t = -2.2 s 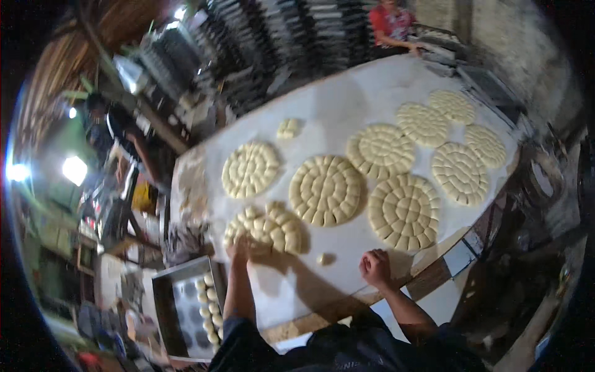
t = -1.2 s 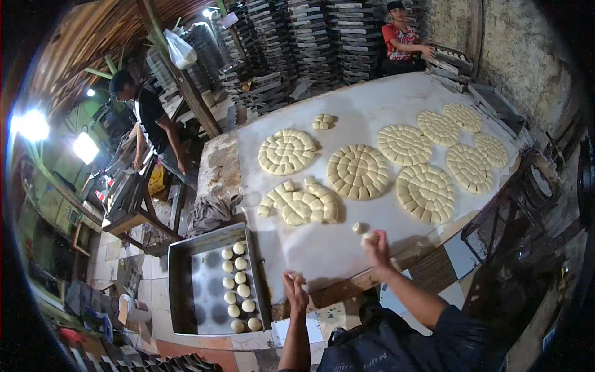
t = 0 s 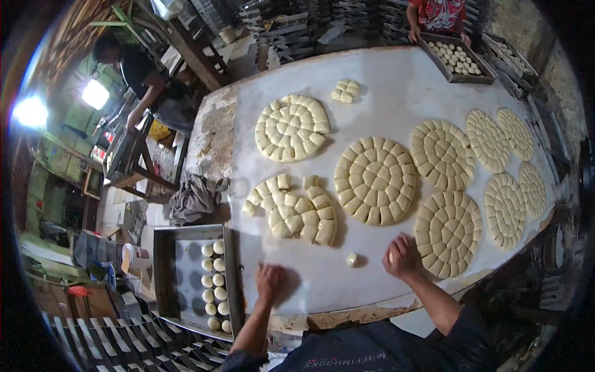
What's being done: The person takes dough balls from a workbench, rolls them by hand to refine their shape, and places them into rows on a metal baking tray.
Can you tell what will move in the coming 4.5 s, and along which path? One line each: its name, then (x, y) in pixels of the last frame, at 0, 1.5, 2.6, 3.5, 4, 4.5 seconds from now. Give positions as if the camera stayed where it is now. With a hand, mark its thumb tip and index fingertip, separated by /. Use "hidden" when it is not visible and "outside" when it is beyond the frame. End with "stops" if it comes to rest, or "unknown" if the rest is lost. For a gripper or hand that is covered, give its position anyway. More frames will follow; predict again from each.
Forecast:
dough ball: (272, 276) (207, 239) stops
dough ball: (394, 256) (219, 236) stops
dough ball: hidden hidden (283, 304) (317, 282) (313, 284) (311, 280)
dough ball: hidden hidden (291, 306) (364, 287) (376, 279) (379, 265)
left hand: (287, 272)/(286, 269) (283, 243)/(276, 233) (290, 308)/(285, 299) (327, 283)/(322, 276) (320, 281)/(321, 275) (319, 278)/(316, 266)
right hand: (386, 254)/(388, 252) (354, 267)/(355, 265) (298, 305)/(297, 298) (359, 283)/(363, 279) (373, 273)/(375, 269) (381, 261)/(381, 257)

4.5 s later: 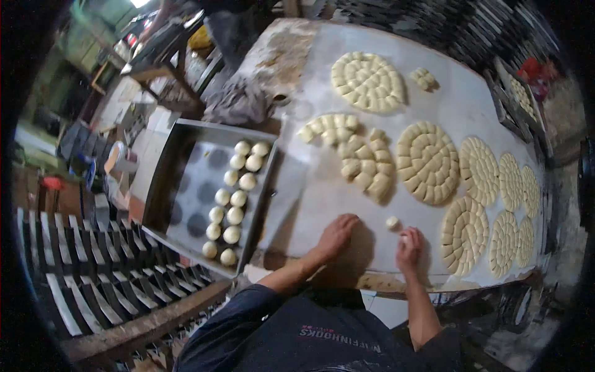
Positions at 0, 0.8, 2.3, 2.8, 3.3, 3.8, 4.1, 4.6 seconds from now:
dough ball: (342, 230) (199, 220) stops
dough ball: (405, 240) (196, 237) stops
dough ball: hidden hidden (314, 239) (299, 238) (315, 246) (311, 231) (351, 229) (201, 201)
dough ball: hidden hidden (336, 240) (409, 268) (405, 260) (417, 240) (400, 235) (258, 190)
left hand: (351, 230)/(355, 217) (206, 239)/(188, 216) (324, 239)/(315, 233) (313, 240)/(312, 229) (323, 247)/(324, 241) (325, 230)/(326, 227) (356, 233)/(363, 224) (211, 203)/(204, 192)
right hand: (408, 236)/(408, 233) (225, 243)/(220, 235) (335, 245)/(342, 235) (407, 260)/(411, 258) (398, 256)/(401, 252) (413, 234)/(417, 232) (400, 236)/(401, 234) (258, 195)/(256, 182)

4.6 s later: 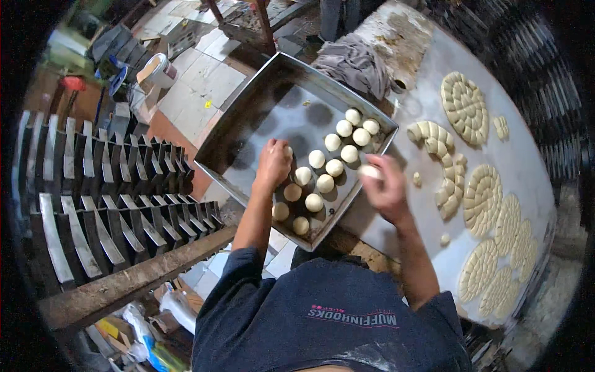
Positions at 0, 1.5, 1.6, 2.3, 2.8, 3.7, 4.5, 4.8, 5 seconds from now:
dough ball: (370, 172) (312, 142) stops
dough ball: hidden (381, 223) (381, 232) (411, 213) (414, 220) hidden (325, 129) stops
dough ball: hidden (390, 243) (390, 243) (443, 254) (434, 254) (325, 131) (337, 117) stops
dough ball: hidden hidden hidden hidden hidden hidden hidden (428, 203) (399, 214)
left hand: (292, 157)/(289, 141) (380, 221)/(382, 214) (384, 229)/(384, 221) (416, 227)/(415, 214) (413, 221)/(415, 217) (340, 141)/(337, 126) (443, 206)/(435, 194) (438, 214)/(431, 202) (408, 224)/(403, 210)
right hand: (371, 179)/(374, 164) (402, 251)/(399, 249) (400, 250)/(398, 247) (439, 253)/(443, 254) (431, 253)/(434, 249) (430, 211)/(427, 207) (444, 257)/(445, 259) (439, 264)/(440, 266) (440, 260)/(441, 262)

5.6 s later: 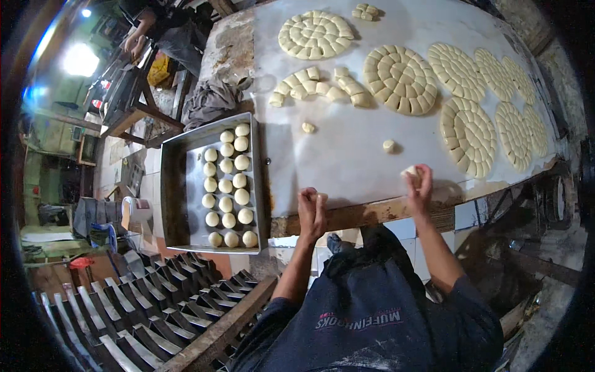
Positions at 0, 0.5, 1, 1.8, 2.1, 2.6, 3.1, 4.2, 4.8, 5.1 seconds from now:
dough ball: (313, 199) (346, 194) (336, 194) (210, 146) (215, 142) stops
dough ball: (410, 174) (397, 192) (419, 174) (350, 130) (203, 146) stops
dough ball: hidden hidden hidden hidden hidden (299, 100) (307, 140) (321, 169) (321, 197) (308, 162)
dough ball: hidden hidden hidden hidden hidden hidden hidden (404, 157) (420, 172) (409, 134)
dough ball: hidden hidden hidden hidden hidden hidden (332, 123) (334, 140) stops
dough ball: hidden hidden hidden hidden hidden hidden (340, 109) (341, 127) stops
left hand: (318, 195)/(311, 185) (359, 187)/(357, 178) (348, 186)/(346, 180) (217, 143)/(208, 137) (203, 150)/(189, 146) (304, 101)/(294, 108) (319, 138)/(301, 142) (338, 168)/(329, 157) (327, 188)/(327, 183) (320, 158)/(319, 154)
right hand: (404, 174)/(412, 168) (395, 183)/(397, 180) (410, 169)/(412, 166) (351, 130)/(348, 129) (221, 148)/(217, 139) (395, 143)/(397, 142) (416, 161)/(419, 159) (400, 160)/(404, 156) (411, 164)/(412, 161) (406, 136)/(409, 134)

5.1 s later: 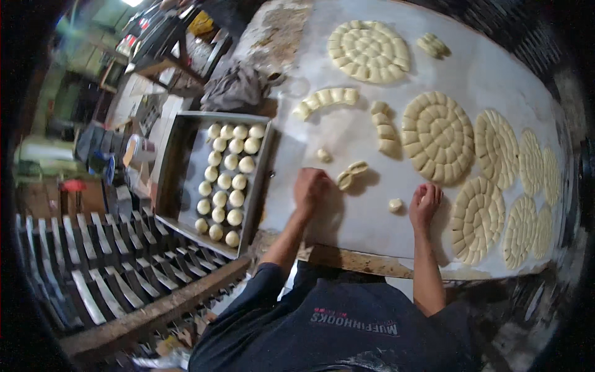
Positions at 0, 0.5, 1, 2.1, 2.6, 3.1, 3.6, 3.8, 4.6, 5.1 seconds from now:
dough ball: (314, 184) (190, 217) (190, 200) stops
dough ball: (422, 195) (316, 188) (184, 220) (190, 221) stops
dough ball: (345, 180) (345, 180) (345, 180) (293, 215) (291, 202) (305, 188) (237, 201) (191, 186) stops
dough ball: (357, 168) (357, 168) (357, 168) (419, 252) (418, 227) (429, 212) (423, 210) (255, 172) (197, 169) (197, 169)
dough ball: hidden hidden hidden hidden hidden (383, 147) (383, 143) (383, 141) (383, 135) (323, 209)
left hand: (326, 185)/(327, 181) (204, 215)/(196, 203) (203, 211)/(185, 197) (306, 216)/(302, 208) (311, 201)/(311, 197) (314, 187)/(314, 183) (248, 200)/(246, 188) (198, 183)/(189, 173) (381, 136)/(367, 134) (335, 190)/(328, 175)
right hand: (418, 195)/(422, 194) (322, 191)/(318, 182) (231, 236)/(231, 229) (422, 241)/(427, 236) (414, 227)/(418, 224) (425, 204)/(429, 202) (417, 202)/(417, 203) (253, 173)/(249, 161) (419, 223)/(420, 226) (410, 231)/(413, 232)

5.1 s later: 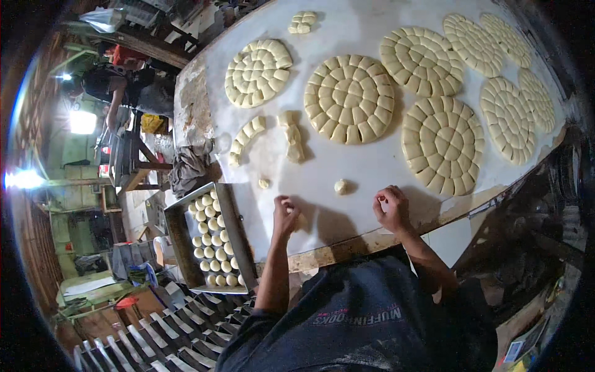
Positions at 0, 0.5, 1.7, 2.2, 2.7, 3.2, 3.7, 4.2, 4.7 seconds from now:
dough ball: (296, 221) (298, 183) (318, 214) (312, 218) (318, 229) (199, 226) (192, 233) stops
dough ball: hidden hidden (369, 211) (383, 205) (388, 191) (202, 216) (192, 222) stops
dough ball: (234, 159) (234, 159) (234, 159) (234, 159) (234, 159) (234, 159) (234, 159) (248, 173) (288, 224)
dough ball: hidden (239, 146) (239, 146) (239, 146) (239, 146) (239, 146) (239, 146) (251, 183) (304, 220)
left hand: (299, 200)/(288, 191) (320, 171)/(307, 179) (331, 207)/(323, 204) (321, 208)/(319, 206) (329, 227)/(320, 210) (204, 224)/(199, 220) (210, 207)/(196, 200) (255, 167)/(253, 167) (291, 219)/(281, 220)
right hand: (378, 199)/(381, 198) (373, 178)/(376, 178) (364, 207)/(367, 202) (377, 198)/(377, 193) (380, 187)/(382, 184) (204, 216)/(198, 208) (284, 183)/(284, 180) (382, 192)/(384, 192) (303, 224)/(302, 211)

